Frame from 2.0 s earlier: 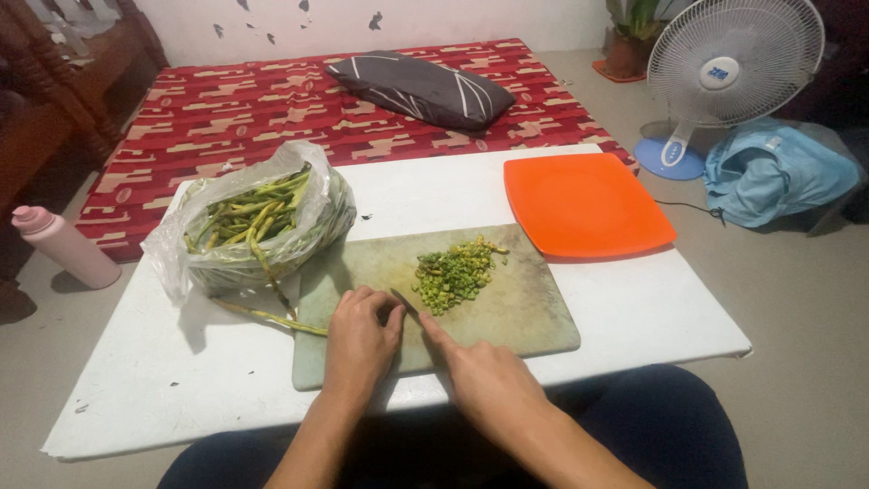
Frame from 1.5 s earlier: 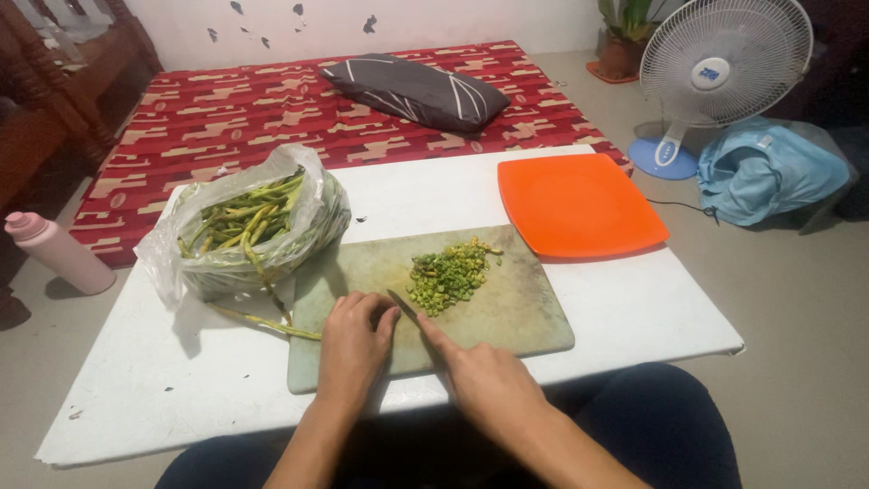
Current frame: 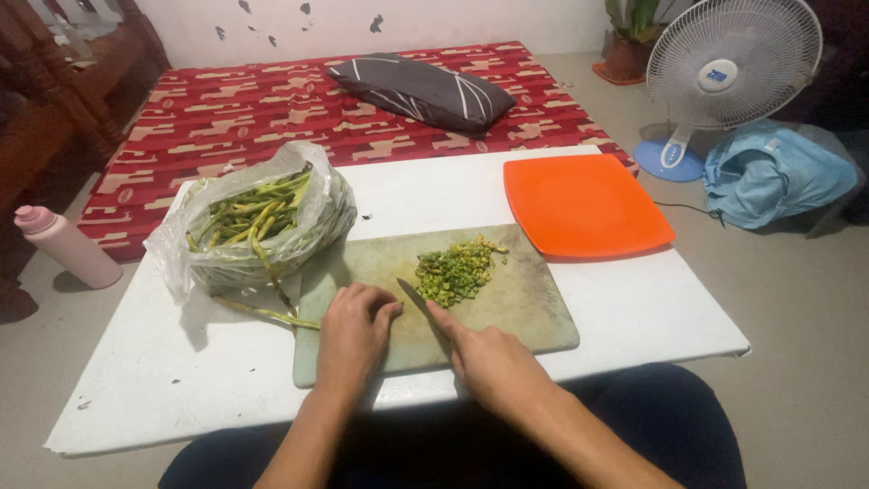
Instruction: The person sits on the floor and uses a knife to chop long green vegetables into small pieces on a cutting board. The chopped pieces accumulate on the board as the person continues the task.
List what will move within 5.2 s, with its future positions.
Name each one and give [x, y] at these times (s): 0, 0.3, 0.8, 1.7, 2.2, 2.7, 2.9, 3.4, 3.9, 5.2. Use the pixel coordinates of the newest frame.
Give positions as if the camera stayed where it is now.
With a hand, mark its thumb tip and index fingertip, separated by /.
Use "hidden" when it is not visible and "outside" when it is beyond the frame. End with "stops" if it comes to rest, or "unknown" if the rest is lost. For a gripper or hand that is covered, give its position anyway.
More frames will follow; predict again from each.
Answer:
right hand: [456, 347]/[430, 296] [449, 344]/[419, 292] [449, 359]/[425, 303] [459, 354]/[434, 301] [460, 365]/[433, 310] [458, 360]/[422, 297] [456, 357]/[434, 300] [452, 356]/[425, 301] [441, 351]/[417, 301] [447, 360]/[425, 302]

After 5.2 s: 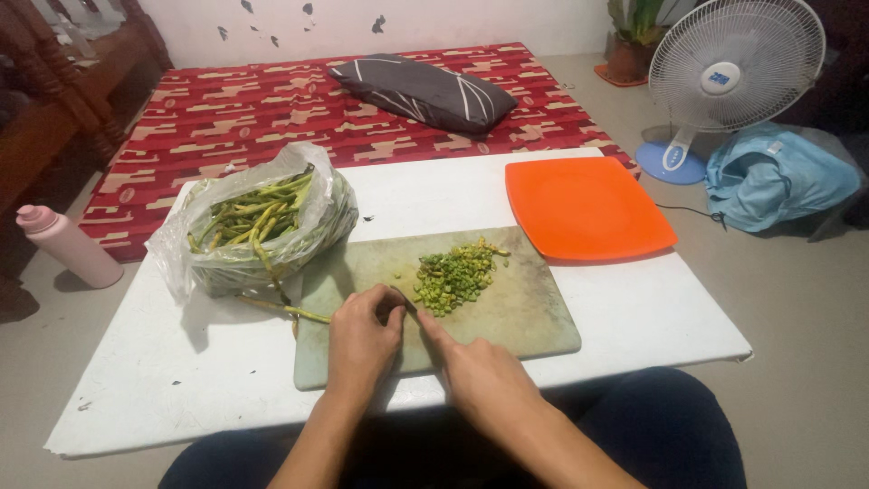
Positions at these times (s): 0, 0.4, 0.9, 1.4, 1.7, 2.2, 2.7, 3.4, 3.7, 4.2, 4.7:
small kitchen knife: [411, 308] [410, 308] [426, 307] [427, 321] [416, 309] [424, 313] [419, 305] [415, 312] [409, 304] [408, 302] [417, 316]
right hand: [447, 365]/[426, 306] [462, 366]/[422, 303] [470, 362]/[442, 306] [466, 378]/[443, 321] [448, 359]/[426, 305] [461, 365]/[437, 307] [459, 353]/[428, 297] [453, 365]/[426, 312] [449, 351]/[421, 302] [443, 352]/[418, 301] [456, 368]/[432, 313]

